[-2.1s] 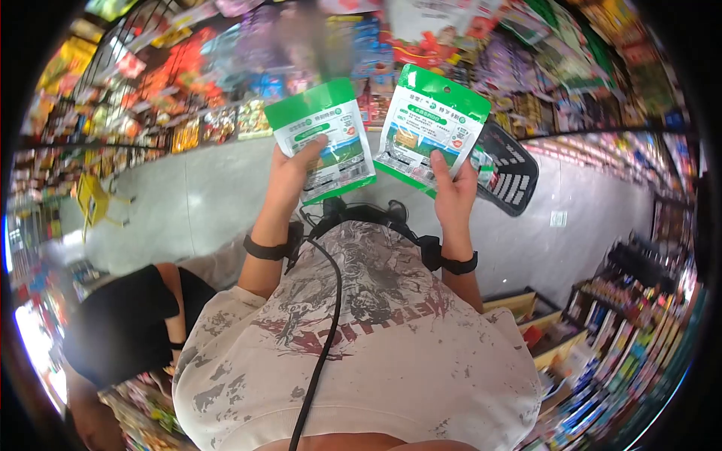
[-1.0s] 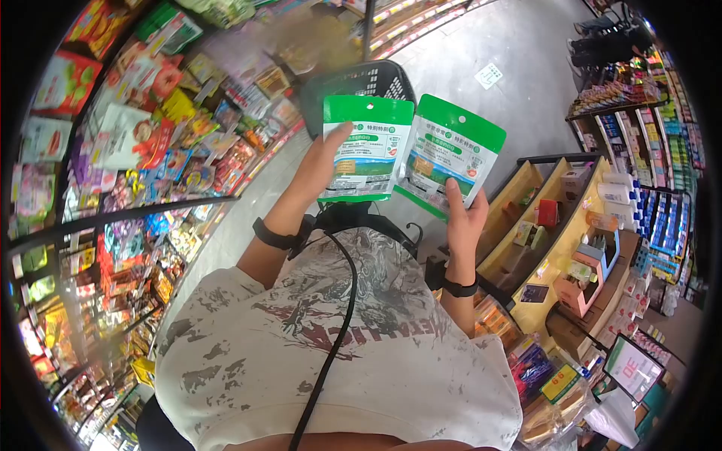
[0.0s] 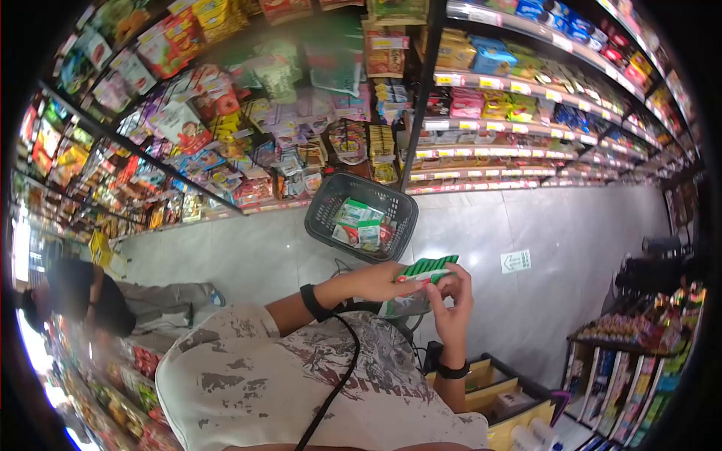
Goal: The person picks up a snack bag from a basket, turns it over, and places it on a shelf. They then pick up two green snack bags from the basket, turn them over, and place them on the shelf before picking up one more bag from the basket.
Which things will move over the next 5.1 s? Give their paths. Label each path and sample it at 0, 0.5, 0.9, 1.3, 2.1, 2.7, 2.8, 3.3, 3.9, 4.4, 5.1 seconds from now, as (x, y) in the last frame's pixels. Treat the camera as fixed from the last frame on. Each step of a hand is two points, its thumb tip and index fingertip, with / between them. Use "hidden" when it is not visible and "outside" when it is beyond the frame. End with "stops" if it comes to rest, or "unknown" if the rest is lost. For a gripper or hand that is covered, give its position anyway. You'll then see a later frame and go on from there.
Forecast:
green and white snack bag: (422, 282) (326, 268) (227, 270) (233, 188) (246, 98) (239, 91) (240, 81) stops
green and white snack bag: (408, 293) (301, 283) (208, 280) (192, 246) (193, 159) (184, 145) (183, 144) (180, 148) (167, 164) (144, 205) (169, 173)
left hand: (420, 286)/(409, 291) (308, 275)/(315, 272) (212, 277)/(215, 270) (192, 244)/(197, 245) (191, 159)/(194, 163) (182, 145)/(185, 148) (181, 144)/(184, 146) (177, 146)/(182, 145) (160, 179)/(166, 172) (145, 227)/(145, 217) (167, 192)/(165, 179)
right hand: (431, 286)/(447, 266) (319, 264)/(328, 253) (209, 248)/(213, 244) (221, 163)/(224, 159) (242, 82)/(244, 81) (232, 73)/(235, 72) (233, 68)/(237, 66) (232, 102)/(236, 91) (179, 180)/(183, 180) (156, 219)/(161, 220) (178, 190)/(186, 184)

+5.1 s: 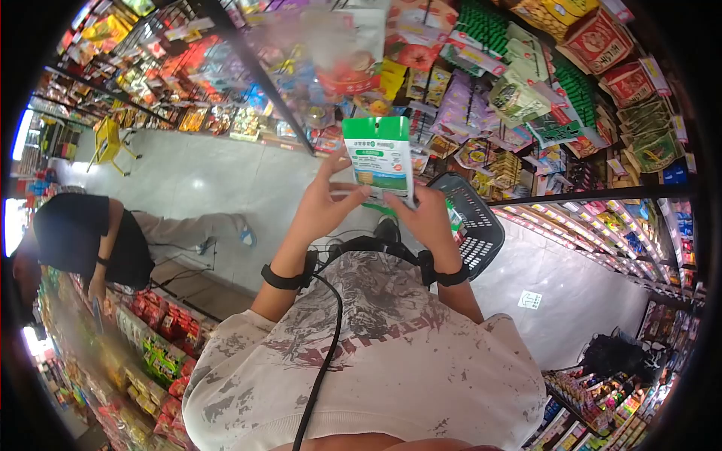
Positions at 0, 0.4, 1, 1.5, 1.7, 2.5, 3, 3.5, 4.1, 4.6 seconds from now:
green and white snack bag: (380, 161) (446, 144) (481, 97) (477, 88) (470, 90) (477, 82) (472, 61) stops
left hand: (367, 193)/(346, 152) (447, 147)/(450, 142) (417, 92)/(421, 86) (383, 70)/(390, 71) (374, 69)/(382, 71) (340, 82)/(350, 83) (285, 158)/(293, 158) (267, 172)/(277, 172) (271, 240)/(280, 233) (340, 335)/(351, 319)
right hand: (387, 198)/(394, 188) (461, 158)/(471, 138) (495, 96)/(495, 98) (495, 89)/(496, 85) (497, 88)/(501, 81) (499, 74)/(504, 70) (430, 141)/(443, 136) (334, 276)/(333, 284) (310, 300)/(311, 300) (330, 339)/(332, 335)

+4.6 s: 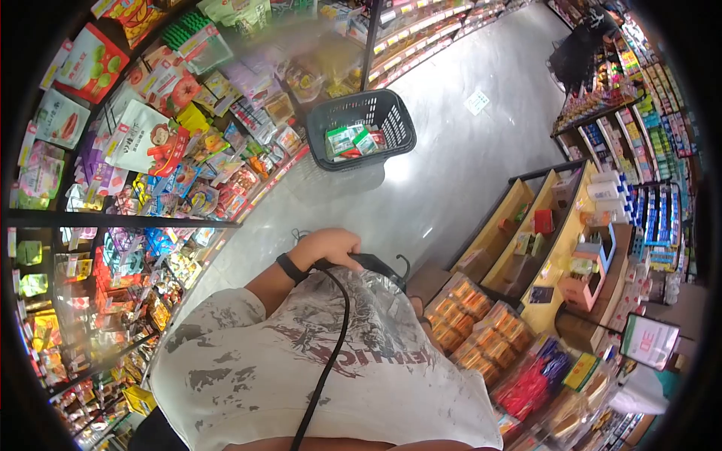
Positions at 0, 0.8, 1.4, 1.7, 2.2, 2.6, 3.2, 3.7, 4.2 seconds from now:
green and white snack bag: (364, 142) (364, 142) (364, 142) (364, 142) (364, 142) (363, 147) (401, 96) (461, 59) (477, 140)
left hand: (359, 271)/(353, 253) (453, 159)/(440, 159) (479, 122)/(471, 127) (458, 116)/(448, 115) (481, 120)/(469, 117) (474, 126)/(465, 127) (473, 93)/(463, 95) (467, 65)/(446, 67) (506, 146)/(490, 160)
right hand: (395, 295)/(393, 292) (479, 215)/(473, 217) (500, 132)/(495, 137) (459, 91)/(456, 96) (395, 102)/(396, 103) (368, 141)/(362, 139) (407, 89)/(405, 93) (464, 38)/(466, 41) (489, 125)/(479, 130)

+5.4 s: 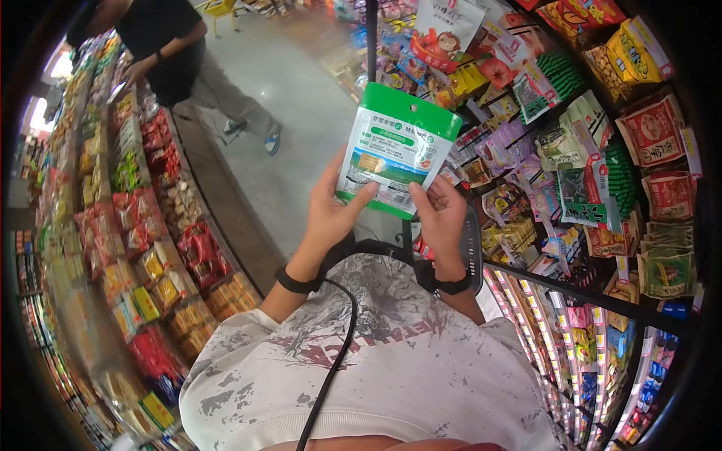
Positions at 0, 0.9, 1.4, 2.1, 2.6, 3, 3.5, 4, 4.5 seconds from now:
green and white snack bag: (396, 151) (457, 98) (538, 115) (532, 111) (528, 102) (526, 99) (523, 102) (522, 97) (519, 97)
left hand: (376, 188)/(355, 148) (373, 88)/(386, 83) (431, 65)/(439, 68) (453, 65)/(458, 71) (447, 75)/(449, 80) (450, 75)/(454, 80) (448, 80)/(452, 84) (438, 88)/(441, 91) (423, 99)/(427, 97)
right hand: (413, 186)/(414, 172) (474, 96)/(479, 102) (552, 118)/(557, 129) (552, 113)/(557, 119) (544, 104)/(550, 100) (542, 94)/(550, 94) (540, 100)/(549, 97) (537, 90)/(549, 94) (543, 90)/(548, 93)

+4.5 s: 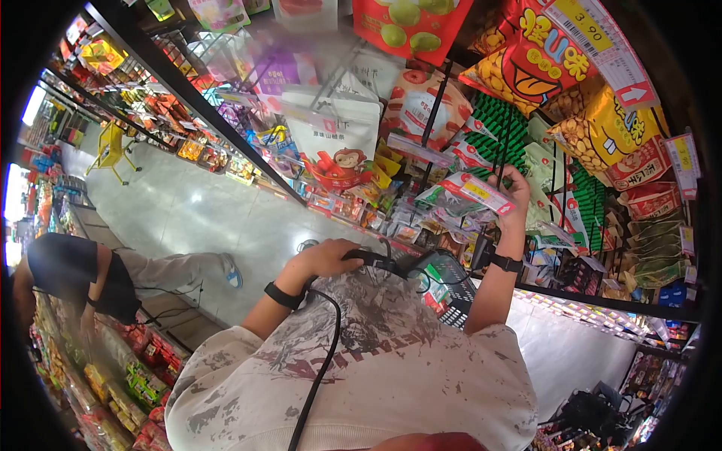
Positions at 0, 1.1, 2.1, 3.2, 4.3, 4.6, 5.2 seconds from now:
green and white snack bag: (460, 195) (470, 152) (475, 173) stops
green and white snack bag: hidden hidden (428, 280) (428, 280) (428, 280) (428, 280) (431, 302)
left hand: (359, 264)/(360, 246) (326, 292)/(329, 276) (320, 373)/(332, 362) (433, 387)/(434, 378) (408, 328)/(406, 325) (408, 325)/(406, 322) (420, 333)/(417, 329)
right hand: (488, 176)/(495, 178) (508, 149)/(508, 146) (427, 355)/(423, 351) (457, 386)/(452, 385) (430, 310)/(434, 308) (418, 297)/(423, 293) (429, 303)/(429, 302)

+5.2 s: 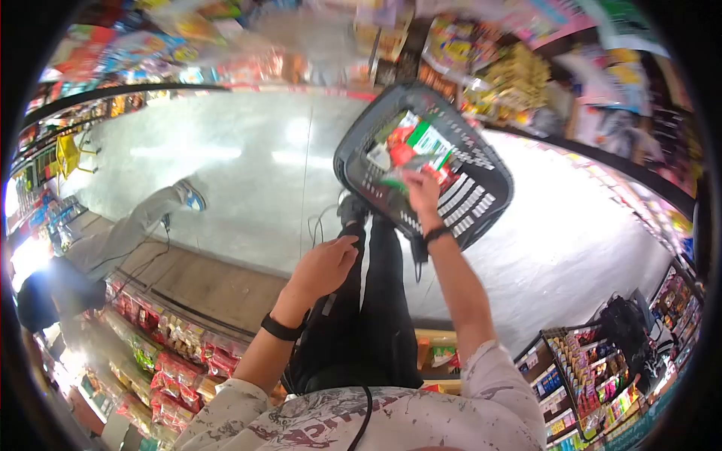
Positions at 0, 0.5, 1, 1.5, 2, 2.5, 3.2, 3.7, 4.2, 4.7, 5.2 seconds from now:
green and white snack bag: (406, 175) outside outside outside outside outside outside outside outside hidden hidden
left hand: (354, 251)/(354, 240) outside/(258, 414) outside/(98, 426) unknown
right hand: (403, 178)/(404, 175) outside outside outside outside outside outside outside outside unknown

